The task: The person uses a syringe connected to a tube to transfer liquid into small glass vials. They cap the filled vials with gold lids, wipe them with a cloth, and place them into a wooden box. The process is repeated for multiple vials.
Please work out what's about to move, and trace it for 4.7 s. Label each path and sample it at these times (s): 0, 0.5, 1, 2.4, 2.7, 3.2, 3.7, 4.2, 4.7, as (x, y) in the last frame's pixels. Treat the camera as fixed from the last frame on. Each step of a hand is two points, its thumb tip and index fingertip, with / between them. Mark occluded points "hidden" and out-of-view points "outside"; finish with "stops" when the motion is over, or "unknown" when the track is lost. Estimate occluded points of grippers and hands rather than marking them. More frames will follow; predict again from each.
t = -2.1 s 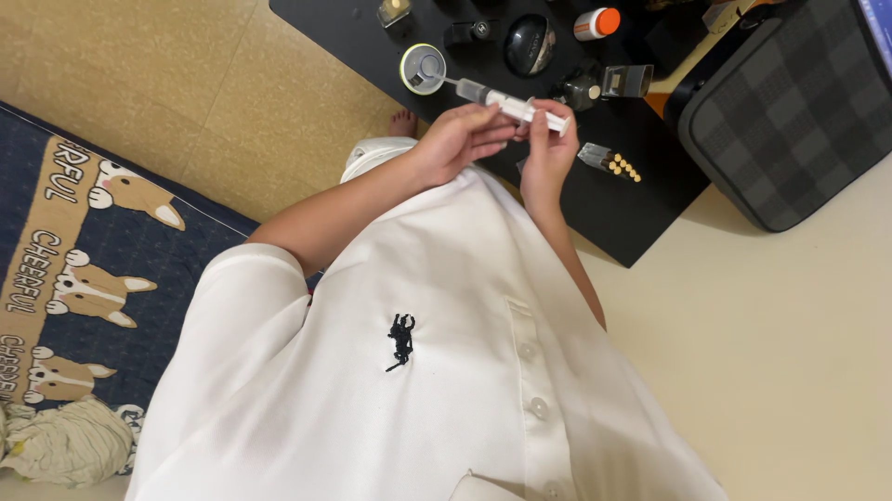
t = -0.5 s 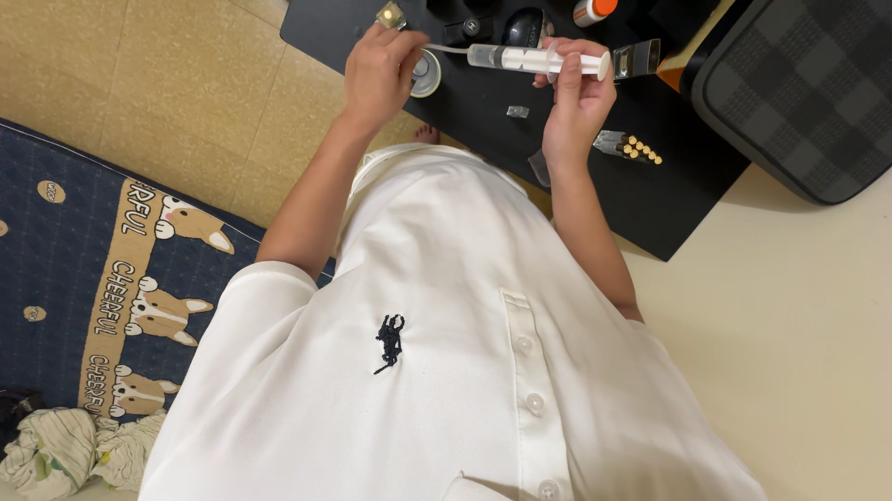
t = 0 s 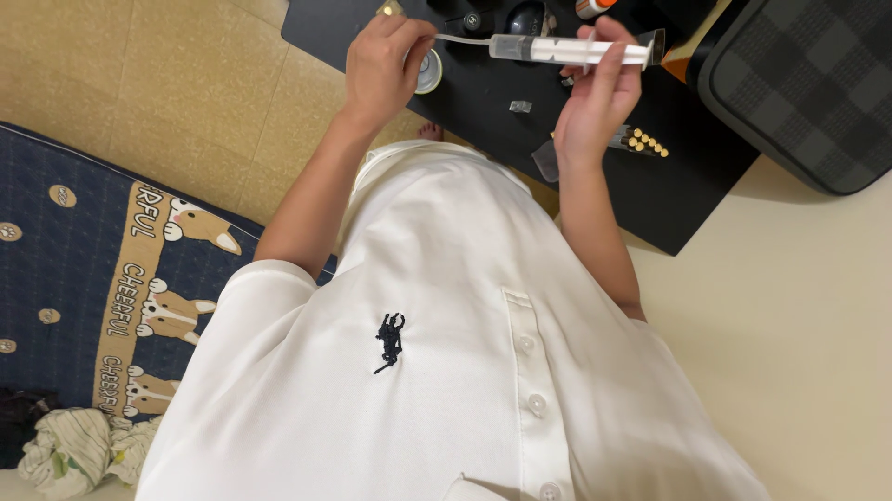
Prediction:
plastic syringe with tube: (555, 50) (564, 52) (576, 57) (657, 141) (654, 140) (629, 139) (615, 134) (637, 137) (656, 135)
left hand: (429, 41)/(428, 35) (427, 51)/(423, 49) (426, 39)/(425, 38) (542, 87)/(543, 82) (543, 92)/(543, 85) (531, 102)/(531, 97) (519, 104)/(521, 97) (518, 112)/(527, 97) (522, 104)/(542, 84)
right hand: (622, 50)/(605, 25) (630, 49)/(610, 31) (646, 59)/(627, 40) (745, 187)/(692, 159) (738, 185)/(687, 156) (706, 175)/(666, 150) (694, 166)/(653, 142) (688, 163)/(648, 141) (732, 179)/(685, 148)

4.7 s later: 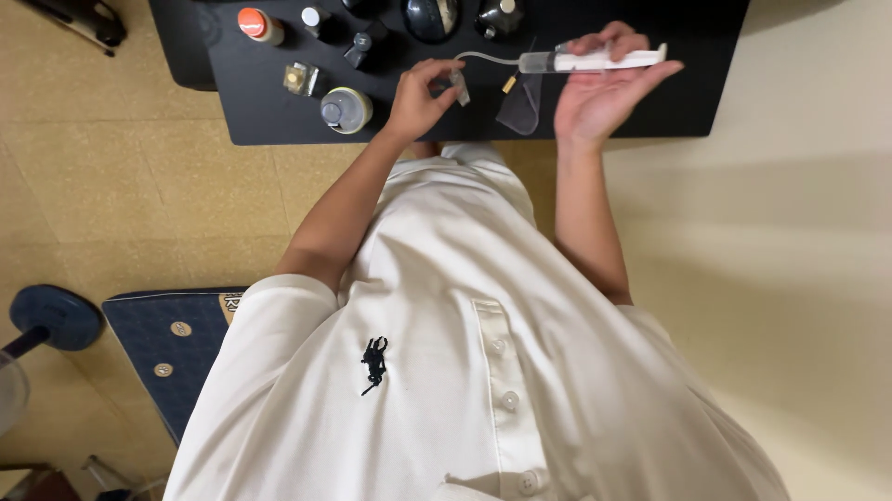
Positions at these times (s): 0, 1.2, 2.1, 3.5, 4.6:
plastic syringe with tube: (578, 61) (611, 37) (611, 37) (607, 45) (606, 43)
small clear glass vial: (459, 86) (420, 80) stops
left hand: (455, 91)/(461, 64) (406, 60)/(429, 23) stops
right hand: (684, 65)/(616, 58) outside/(699, 23) outside/(697, 33) outside/(695, 43) outside/(691, 41)

